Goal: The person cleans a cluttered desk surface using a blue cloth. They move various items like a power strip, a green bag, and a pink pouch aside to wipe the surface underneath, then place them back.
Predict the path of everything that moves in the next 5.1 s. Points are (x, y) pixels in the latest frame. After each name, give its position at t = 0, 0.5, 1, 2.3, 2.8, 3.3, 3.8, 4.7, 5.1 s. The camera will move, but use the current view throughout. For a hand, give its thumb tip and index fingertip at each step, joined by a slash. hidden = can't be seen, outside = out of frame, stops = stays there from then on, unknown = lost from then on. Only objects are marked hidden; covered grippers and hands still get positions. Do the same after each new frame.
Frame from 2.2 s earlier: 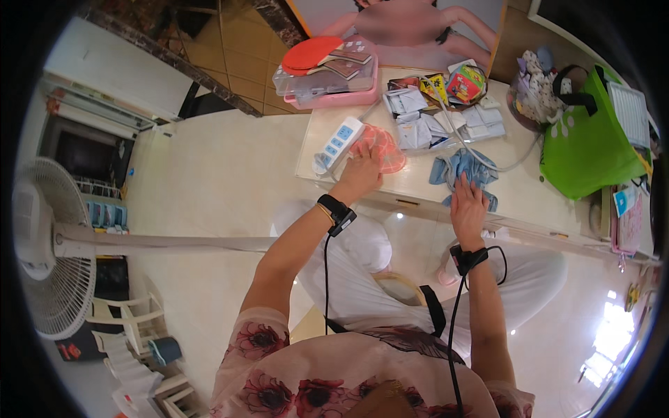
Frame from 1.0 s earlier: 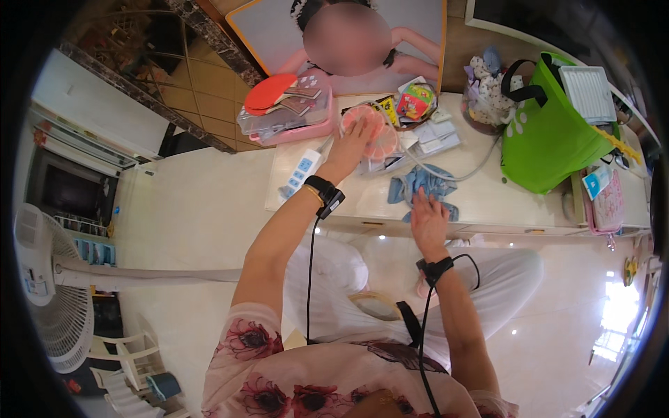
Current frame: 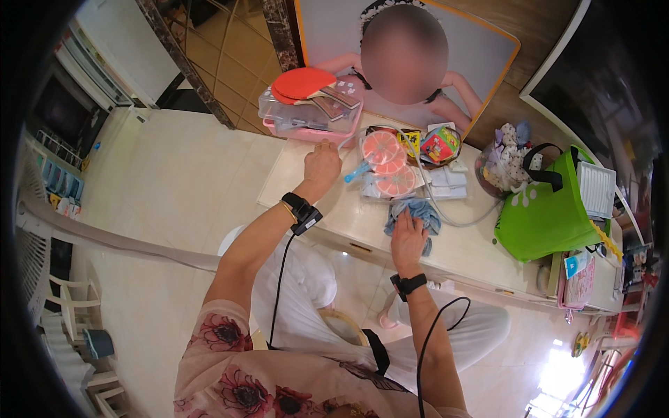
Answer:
blue cloth: (414, 216) (412, 216) (399, 218) (319, 166) (399, 194) (342, 191) (358, 200) (399, 223) (411, 238)
white power strip with cord: hidden hidden (321, 193) (288, 205) (285, 215) (270, 216) (288, 203) (292, 194) (294, 189)
left hand: (336, 158)/(332, 150) (353, 147)/(347, 139) (337, 137)/(331, 131) (278, 163)/(273, 164) (273, 169)/(268, 172) (263, 172)/(258, 173) (295, 163)/(291, 161) (322, 160)/(313, 151) (318, 153)/(308, 144)
right hand: (399, 227)/(402, 214) (397, 226)/(400, 212) (384, 226)/(387, 212) (306, 183)/(300, 168) (390, 216)/(396, 200) (320, 212)/(322, 194) (351, 226)/(355, 205) (394, 258)/(394, 240) (399, 269)/(395, 254)

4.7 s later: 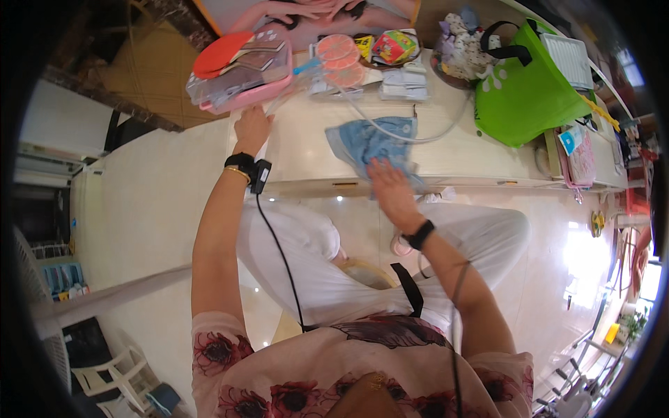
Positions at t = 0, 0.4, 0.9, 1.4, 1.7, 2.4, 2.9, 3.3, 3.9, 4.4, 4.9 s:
blue cloth: (373, 147) (393, 157) (309, 153) (448, 164) (456, 168) (343, 133) (438, 159) (479, 170) (481, 168) (473, 165) (476, 168)
white power strip with cord: (256, 162) (255, 156) (250, 144) (245, 154) stops
left hand: (272, 117)/(260, 112) (260, 109)/(247, 105) (274, 139)/(260, 137) (289, 364)/(275, 368) (342, 306)/(350, 308) (300, 325)/(307, 334) (397, 144)/(397, 133) (476, 140)/(472, 131) (471, 129)/(465, 123) (423, 92)/(420, 93) (438, 71)/(425, 42)
right hand: (382, 184)/(374, 165) (392, 193)/(381, 179) (326, 188)/(310, 175) (473, 185)/(458, 170) (478, 188)/(466, 174) (352, 151)/(344, 135) (460, 180)/(450, 168) (493, 182)/(489, 175) stops

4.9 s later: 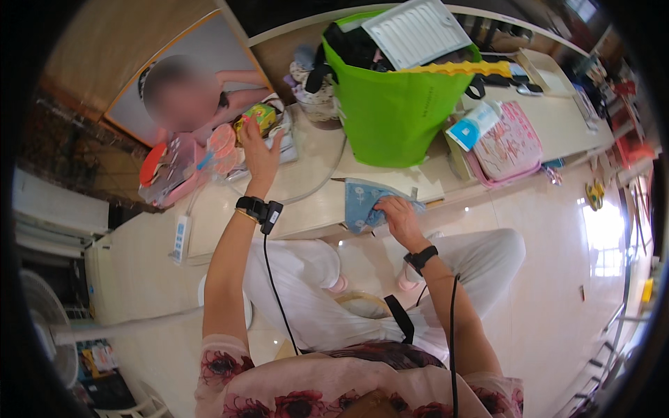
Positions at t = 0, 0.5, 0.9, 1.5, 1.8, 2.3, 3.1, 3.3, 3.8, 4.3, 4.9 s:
blue cloth: (374, 204) (367, 195) (385, 194) (390, 194) stops
filled green tote bag: (397, 89) (397, 89) (395, 90) (411, 86) (395, 92) (367, 66) (561, 284) (529, 283) (501, 288) (522, 288) (522, 288)
left hand: (283, 132)/(258, 114) (391, 86)/(364, 58) (370, 98)/(358, 58) (388, 141)/(348, 96) (379, 141)/(348, 106) (341, 123)/(329, 97) (528, 284)/(532, 260) (485, 294)/(492, 286) (503, 216)/(505, 209) (324, 185)/(315, 177) (298, 167)/(290, 165)
right hand: (390, 214)/(382, 208) (371, 190)/(365, 184) (402, 183)/(402, 169) (463, 62)/(462, 57) (449, 56)/(447, 64) (455, 3)/outside (612, 279)/(608, 273) (565, 285)/(560, 280) (535, 302)/(530, 301) (581, 296)/(584, 290) (371, 209)/(370, 189)

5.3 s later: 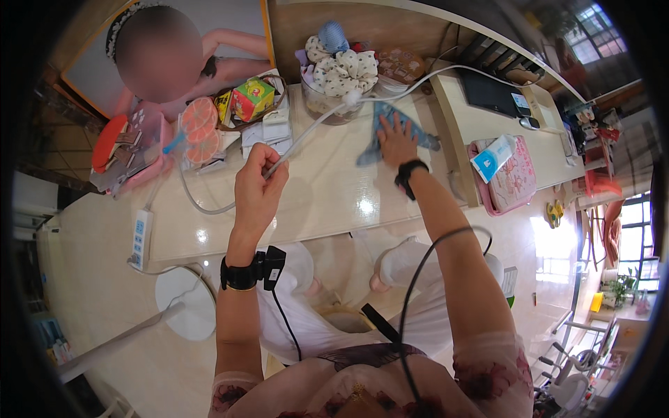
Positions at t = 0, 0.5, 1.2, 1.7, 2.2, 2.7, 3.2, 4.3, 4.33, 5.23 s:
blue cloth: (396, 132) (377, 157) (399, 129) (418, 149) (382, 194) (409, 186) (325, 210) (243, 229) (258, 216) (271, 208)
left hand: (286, 164)/(277, 164) (283, 161)/(275, 161) (283, 155)/(273, 154) (259, 153)/(250, 152) (263, 146)/(254, 144) (271, 152)/(261, 150) (268, 146)/(257, 145) (260, 169)/(253, 167) (256, 170)/(249, 167) (265, 168)/(261, 165)
right hand: (382, 134)/(385, 119) (366, 172)/(367, 150) (379, 140)/(388, 122) (380, 167)/(387, 146) (372, 221)/(369, 195) (399, 206)/(398, 187) (328, 233)/(320, 213) (261, 245)/(242, 231) (266, 251)/(247, 239) (273, 245)/(260, 229)

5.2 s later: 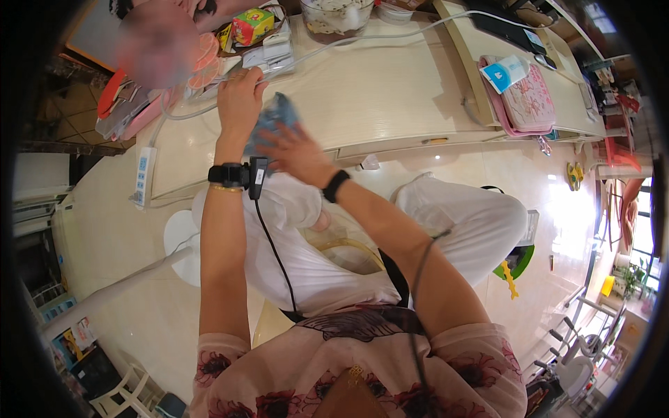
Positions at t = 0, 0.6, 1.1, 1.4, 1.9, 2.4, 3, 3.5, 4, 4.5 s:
blue cloth: (273, 125) (375, 149) (472, 135) (453, 131) (487, 136) (493, 131) (448, 138) (470, 134) (481, 144) (462, 143)
left hand: (265, 82)/(261, 79) (308, 128)/(295, 100) (296, 130)/(285, 104) (286, 130)/(277, 105) stops
right hand: (274, 165)/(262, 149) (382, 147)/(374, 137) (489, 136)/(476, 120) (463, 130)/(456, 125) (502, 139)/(487, 128) (496, 134)/(486, 120) (461, 134)/(444, 128) (491, 139)/(475, 126) (482, 139)/(477, 139) (503, 123)/(513, 121)

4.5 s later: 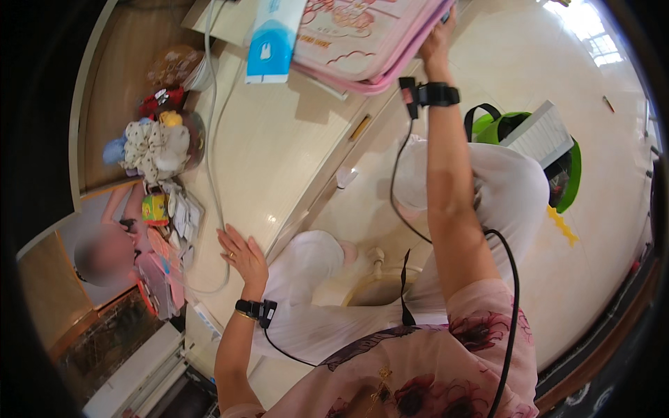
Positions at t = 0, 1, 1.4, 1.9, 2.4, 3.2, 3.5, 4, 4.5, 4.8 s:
blue cloth: (402, 83) (332, 162) (369, 114) (336, 173) (343, 155) (315, 153) (248, 250) (229, 155) (294, 85) (293, 112)
left hand: (252, 240)/(228, 228) (253, 234)/(228, 223) (253, 236)/(228, 225) (253, 233)/(229, 221) (256, 230)/(230, 221) (227, 253)/(215, 231) (220, 254)/(217, 249) (174, 280)/(168, 275) (166, 164)/(176, 160) (173, 153)/(180, 142)
right hand: (415, 22)/(422, 7) (311, 174)/(324, 151) (391, 76)/(383, 75) (343, 162)/(328, 164) (344, 146)/(338, 141) (307, 191)/(295, 175) (257, 283)/(247, 276) (229, 183)/(218, 173) (289, 106)/(278, 91) (288, 121)/(272, 106)

